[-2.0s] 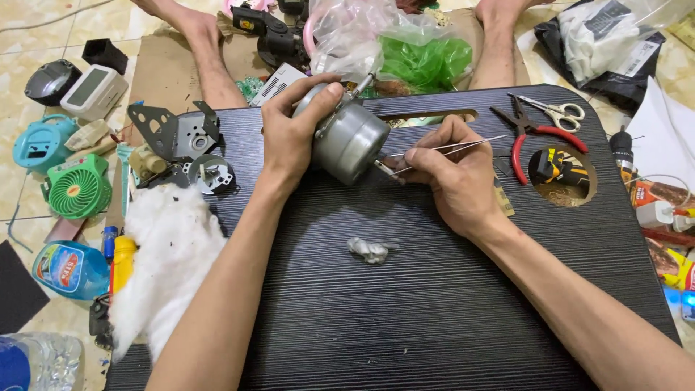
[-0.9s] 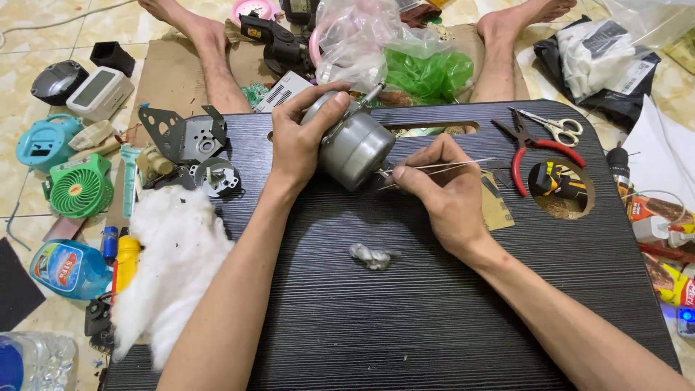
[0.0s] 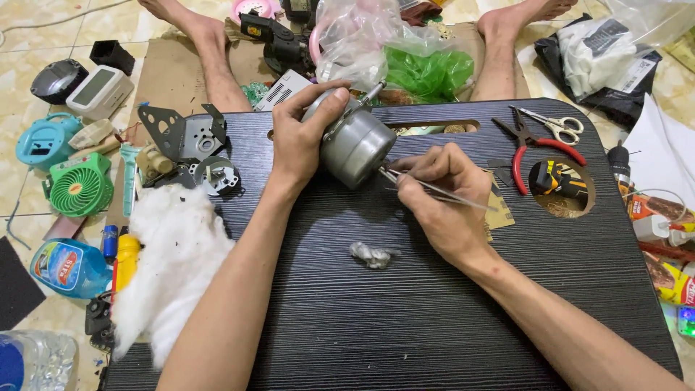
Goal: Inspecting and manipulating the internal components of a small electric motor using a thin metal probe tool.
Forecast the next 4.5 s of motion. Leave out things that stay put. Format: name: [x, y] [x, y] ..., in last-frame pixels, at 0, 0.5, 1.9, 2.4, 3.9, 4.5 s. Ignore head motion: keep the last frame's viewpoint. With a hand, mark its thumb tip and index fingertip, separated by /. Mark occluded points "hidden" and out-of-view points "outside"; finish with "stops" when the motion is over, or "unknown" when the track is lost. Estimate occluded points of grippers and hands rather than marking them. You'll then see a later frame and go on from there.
grey metal electric motor: [351, 140] [353, 141] [352, 154] [355, 156] [350, 163] [352, 170]
metal tweezers: [439, 191] [441, 190] [454, 175] [450, 177] [454, 169] [449, 172]
left hand: [350, 94]/[353, 82] [338, 99]/[331, 90] [319, 130]/[313, 125] [348, 140]/[315, 130] [300, 83]/[345, 98] [332, 117]/[360, 113]
right hand: [398, 176]/[422, 183] [403, 169]/[421, 180] [414, 163]/[431, 158] [406, 163]/[415, 162] [422, 144]/[425, 139] [415, 150]/[421, 149]

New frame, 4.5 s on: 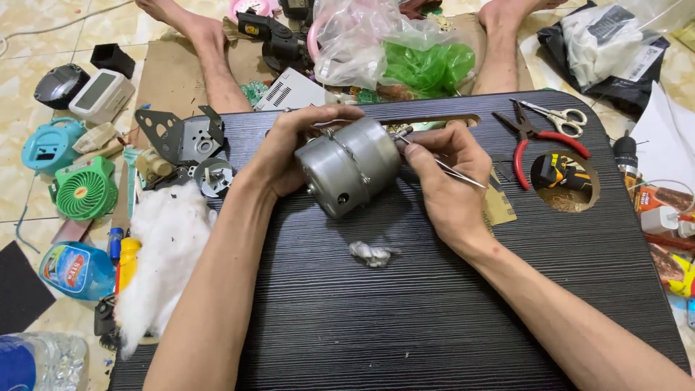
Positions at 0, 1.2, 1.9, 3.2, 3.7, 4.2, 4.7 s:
grey metal electric motor: [349, 166] [362, 203] [358, 197] stops
left hand: [327, 114]/[355, 110] [353, 140]/[357, 146] [394, 135]/[389, 140] [399, 138]/[393, 139] [398, 138]/[391, 137] [401, 137]/[393, 136] [395, 130]/[393, 133]
right hand: [410, 146]/[416, 144] [413, 145]/[420, 147] [400, 154]/[408, 141] stops

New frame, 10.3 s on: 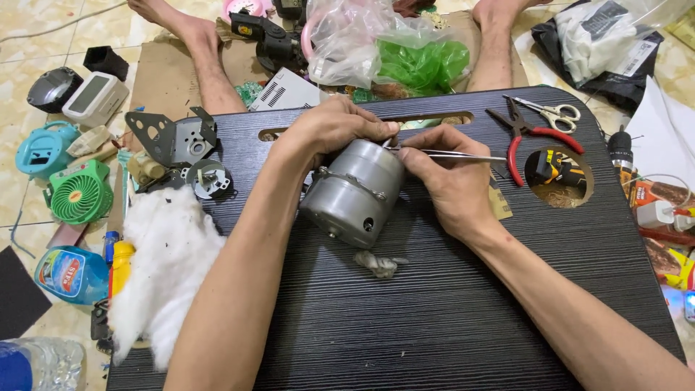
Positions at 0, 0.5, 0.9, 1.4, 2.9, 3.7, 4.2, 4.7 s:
left hand: [391, 130]/[385, 133] [389, 130]/[384, 134] [389, 129]/[387, 133] [387, 127]/[387, 134] [388, 128]/[386, 132] [388, 130]/[382, 135] [387, 131]/[381, 136] [373, 114]/[371, 109]

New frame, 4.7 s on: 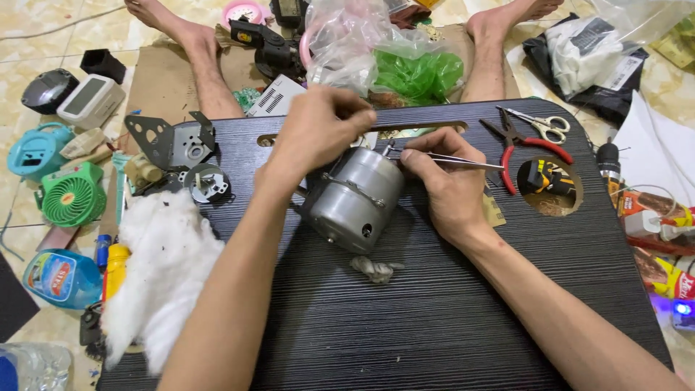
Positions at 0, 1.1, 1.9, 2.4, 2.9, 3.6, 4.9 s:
grey metal electric motor: [354, 200] [352, 187] [347, 169] [348, 164] stops
metal tweezers: [446, 160] [461, 154] [459, 157] [462, 155] [464, 152] [476, 155] [442, 170]
left hand: [372, 119]/[371, 115] [355, 176]/[312, 153] [331, 133]/[329, 111] [340, 131]/[329, 110] [340, 136]/[341, 108] [332, 150]/[300, 136] [319, 122]/[303, 93]
right hand: [400, 154]/[406, 148] [418, 143]/[422, 139] [410, 163]/[411, 157] [415, 156]/[416, 153] [422, 145]/[421, 141] [437, 132]/[429, 133] [400, 154]/[409, 153]

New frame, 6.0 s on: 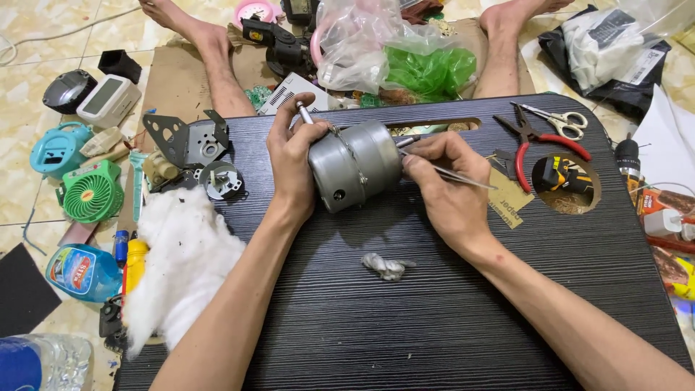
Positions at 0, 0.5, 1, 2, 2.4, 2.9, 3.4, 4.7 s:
left hand: [325, 128]/[312, 95] [325, 128]/[313, 97] [327, 129]/[313, 96] [324, 129]/[311, 99] [326, 129]/[312, 97] [320, 107]/[320, 112] [319, 102]/[314, 120] [318, 105]/[313, 123]
right hand: [405, 156]/[411, 161] [409, 156]/[413, 160] [409, 155]/[413, 160] [406, 159]/[412, 166] [410, 157]/[424, 155] [417, 158]/[431, 157] [402, 160]/[412, 165] [402, 163]/[411, 165]

